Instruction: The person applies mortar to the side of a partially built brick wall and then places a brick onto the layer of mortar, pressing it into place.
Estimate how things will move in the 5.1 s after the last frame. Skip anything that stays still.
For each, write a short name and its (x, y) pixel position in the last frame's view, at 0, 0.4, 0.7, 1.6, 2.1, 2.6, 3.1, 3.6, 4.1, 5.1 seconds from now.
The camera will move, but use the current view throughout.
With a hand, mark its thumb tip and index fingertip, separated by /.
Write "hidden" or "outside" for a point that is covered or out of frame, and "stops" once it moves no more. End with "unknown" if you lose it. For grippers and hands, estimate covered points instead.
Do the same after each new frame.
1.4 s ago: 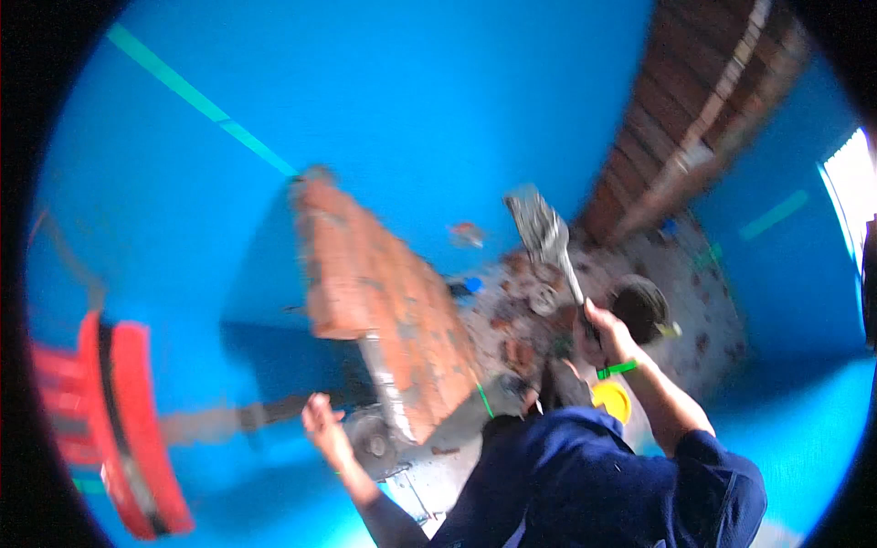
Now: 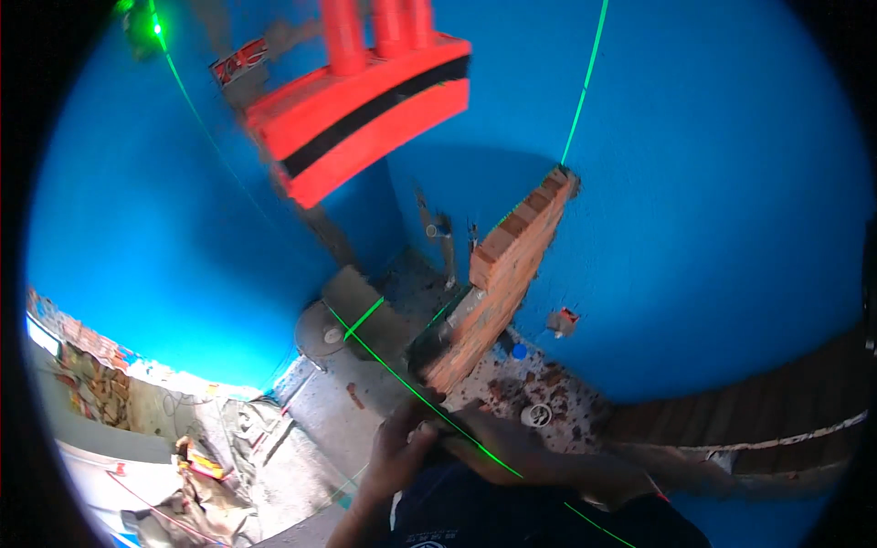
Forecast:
metal brick trowel: (388, 349) (342, 279) (395, 297) (431, 309) (445, 301) (455, 283) (439, 270) (435, 306) (449, 293) (474, 242)
left hand: (423, 419)/(420, 396) (334, 313)/(346, 312) (383, 328)/(392, 325) (427, 326)/(420, 334) (441, 318)/(437, 323) (452, 300)/(446, 311) (429, 292)/(428, 300) (429, 323)/(419, 335) (444, 313)/(438, 323) (477, 256)/(469, 266)
right hand: (449, 444)/(449, 420) (548, 279)/(545, 287) (551, 285)/(550, 296) (539, 254)/(540, 275) (544, 257)/(540, 274) (543, 259)/(539, 273) (544, 259)/(540, 274) stops

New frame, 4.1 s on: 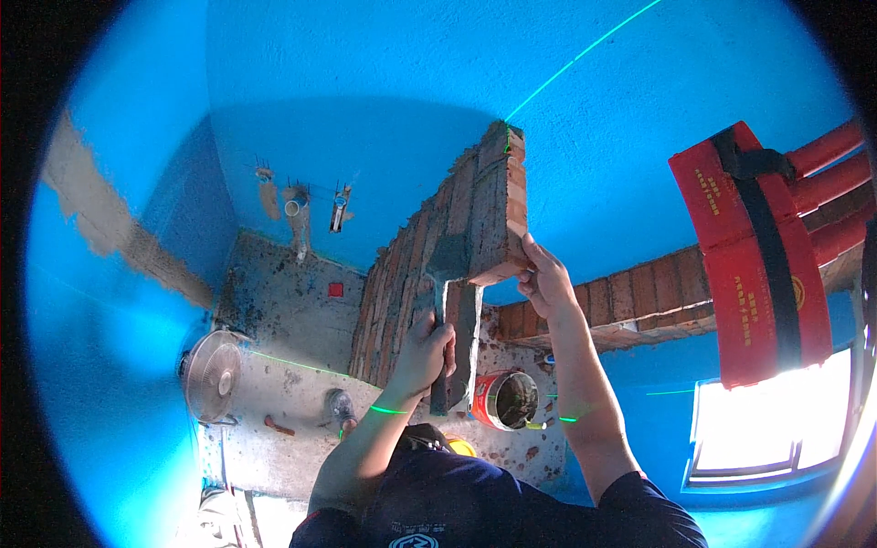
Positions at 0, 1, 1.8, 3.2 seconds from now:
metal brick trowel: (441, 301) (433, 227) (458, 221) (441, 201)
left hand: (450, 326)/(448, 340) (441, 243)/(439, 258) (466, 236)/(470, 244) (443, 221)/(451, 214)

